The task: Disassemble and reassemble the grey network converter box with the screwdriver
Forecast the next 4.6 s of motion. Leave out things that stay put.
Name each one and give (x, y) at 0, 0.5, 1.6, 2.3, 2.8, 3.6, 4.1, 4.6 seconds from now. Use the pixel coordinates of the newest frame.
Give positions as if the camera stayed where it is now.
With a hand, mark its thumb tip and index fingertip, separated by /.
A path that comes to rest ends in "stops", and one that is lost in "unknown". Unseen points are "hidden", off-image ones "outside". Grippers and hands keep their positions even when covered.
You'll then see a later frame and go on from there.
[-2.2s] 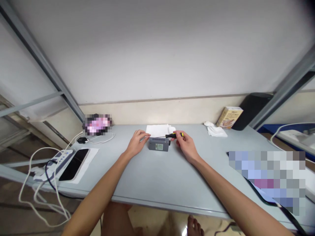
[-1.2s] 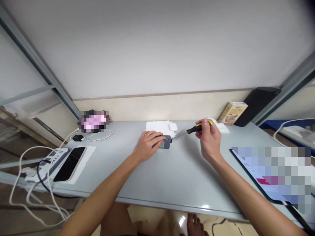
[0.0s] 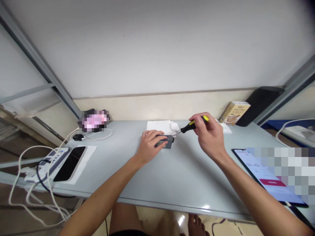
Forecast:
black and yellow screwdriver: (188, 128) (189, 128) (187, 126) (185, 123) (185, 122) (181, 123) (174, 123) (166, 154)
left hand: (166, 141)/(167, 139) (165, 140)/(166, 141) (167, 142)/(168, 136) (164, 139)/(169, 138) (164, 138)/(169, 138) (162, 140)/(169, 139) (159, 143)/(169, 139) (159, 145)/(169, 140)
right hand: (196, 116)/(191, 121) (198, 115)/(192, 121) (190, 117)/(187, 122) (186, 112)/(185, 118) (186, 112)/(185, 118) (179, 114)/(180, 121) (168, 117)/(172, 122) (162, 141)/(167, 150)

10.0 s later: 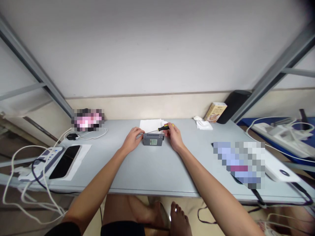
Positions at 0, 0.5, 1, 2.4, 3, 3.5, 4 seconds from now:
right hand: (169, 122)/(165, 126) (169, 122)/(165, 125) (168, 122)/(164, 126) (169, 122)/(165, 125) (178, 119)/(172, 122) (172, 122)/(167, 125) (173, 121)/(168, 123)

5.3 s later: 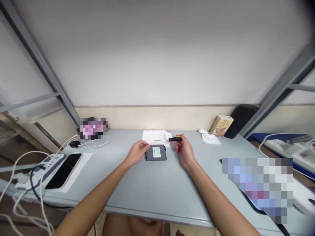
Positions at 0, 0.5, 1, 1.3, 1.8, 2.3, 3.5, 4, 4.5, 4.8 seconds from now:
black and yellow screwdriver: (172, 139) (172, 139) (172, 137) (162, 139) (159, 142) (163, 139) stops
left hand: (151, 145)/(148, 147) (153, 151)/(153, 147) (154, 156)/(154, 149) (148, 143)/(146, 154) (144, 144)/(146, 141) (143, 143)/(145, 141) (144, 144)/(146, 145) stops
right hand: (181, 133)/(177, 136) (180, 133)/(177, 136) (180, 133)/(176, 134) (166, 139)/(165, 137) (164, 141)/(162, 139) (169, 137)/(166, 137) stops

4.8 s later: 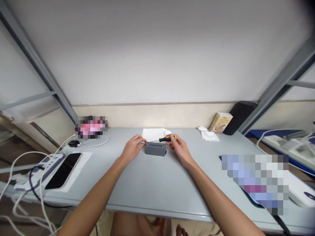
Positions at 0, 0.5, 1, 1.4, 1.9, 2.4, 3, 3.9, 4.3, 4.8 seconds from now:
black and yellow screwdriver: (162, 140) (172, 133) (171, 137) (170, 137) (169, 137) (170, 137) (170, 135) (159, 140) stops
right hand: (170, 134)/(166, 137) (183, 129)/(177, 131) (183, 129)/(175, 133) (180, 131)/(173, 133) (179, 131)/(173, 133) (180, 130)/(174, 133) (180, 130)/(175, 132) (164, 139)/(162, 137) (165, 139)/(162, 138) (167, 137)/(164, 138)

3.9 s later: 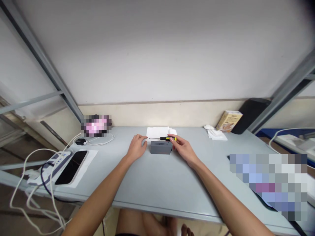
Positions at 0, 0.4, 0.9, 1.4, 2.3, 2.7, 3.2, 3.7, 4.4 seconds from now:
black and yellow screwdriver: (164, 138) (164, 139) (164, 139) (165, 139) (176, 134) (193, 135) stops
left hand: (146, 141)/(148, 138) (147, 142)/(149, 138) (148, 141)/(150, 142) (148, 141)/(149, 141) (147, 137)/(150, 133) (160, 148)/(165, 141) (161, 149)/(167, 142) stops
right hand: (170, 138)/(167, 136) (170, 137)/(167, 136) (172, 136)/(168, 137) (173, 135)/(169, 136) (185, 129)/(180, 131) (210, 127)/(199, 132) stops

